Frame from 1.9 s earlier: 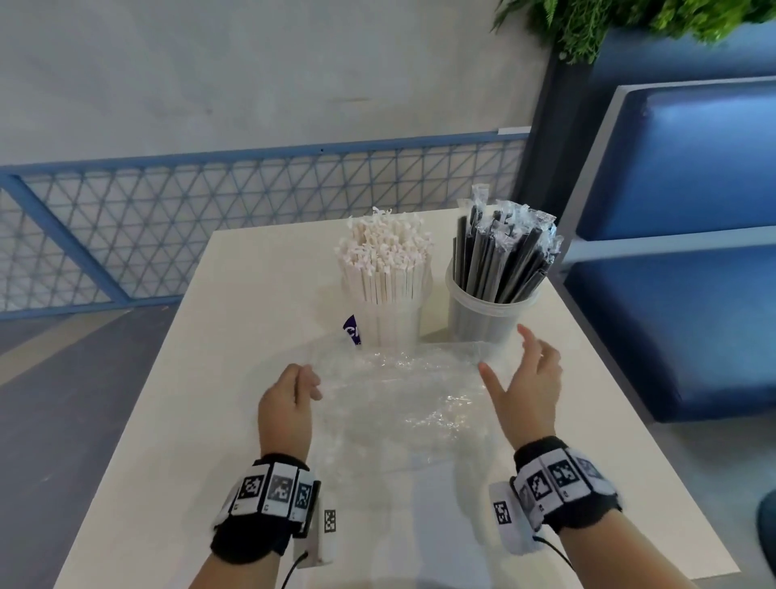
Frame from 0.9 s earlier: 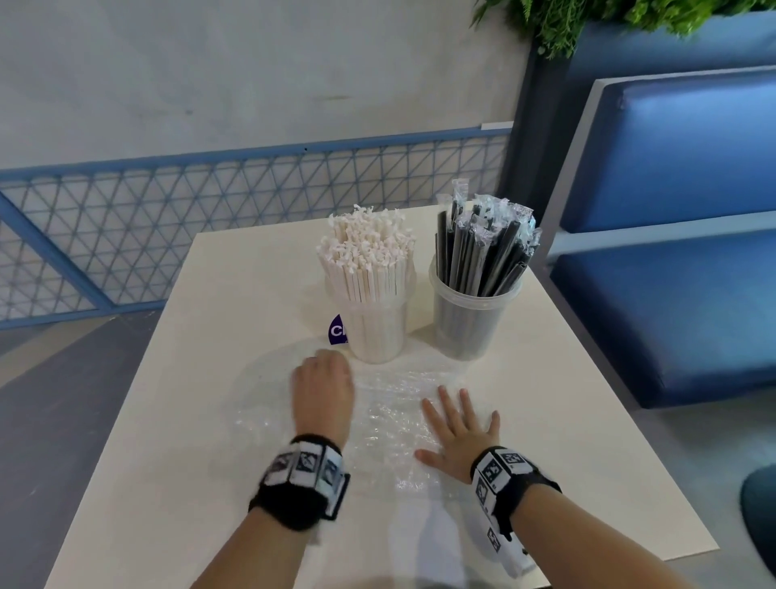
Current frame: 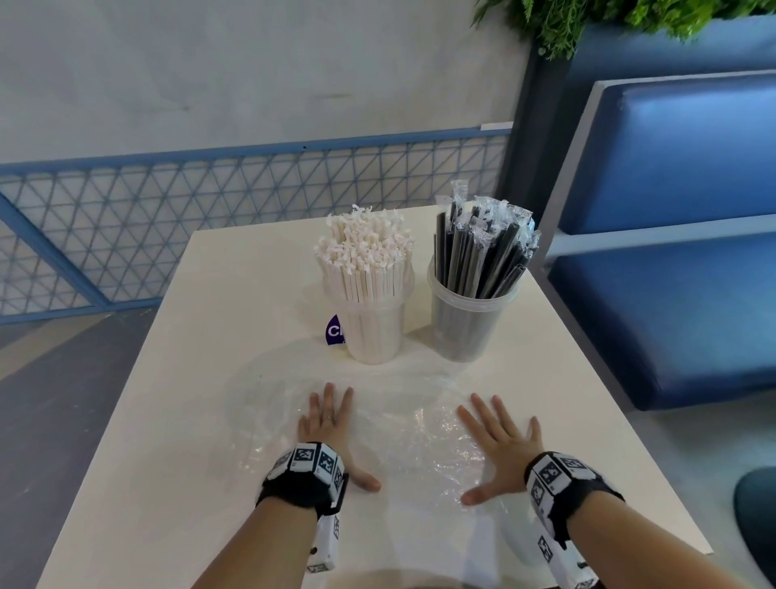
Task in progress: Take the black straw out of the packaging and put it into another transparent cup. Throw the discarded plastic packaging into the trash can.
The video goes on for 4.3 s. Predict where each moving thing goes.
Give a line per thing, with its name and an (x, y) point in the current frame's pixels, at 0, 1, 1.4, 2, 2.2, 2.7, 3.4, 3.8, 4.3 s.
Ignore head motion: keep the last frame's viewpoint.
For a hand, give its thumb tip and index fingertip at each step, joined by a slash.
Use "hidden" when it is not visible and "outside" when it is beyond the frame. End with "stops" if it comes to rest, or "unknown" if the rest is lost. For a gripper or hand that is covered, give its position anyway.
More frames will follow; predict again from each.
clear plastic packaging: (388, 435) (441, 420) (441, 420) (441, 420) (441, 420) (396, 421) (341, 423) (257, 321) (265, 324)
bunch of wrapped black straws: (480, 249) (473, 244) (475, 238) (476, 227) (474, 249) stops
left hand: (374, 487)/(345, 387) (482, 293)/(451, 238) (491, 262)/(436, 200) (491, 261)/(455, 214) (496, 268)/(430, 193) (387, 402)/(378, 346) (310, 355)/(267, 312) (268, 378)/(237, 354) (243, 350)/(242, 364)
right hand: (463, 506)/(459, 408) (468, 276)/(481, 216) (474, 245)/(502, 168) (469, 236)/(493, 190) (479, 228)/(520, 171) (400, 381)/(398, 343) (363, 379)/(365, 378) (326, 355)/(327, 357) (296, 352)/(304, 322)

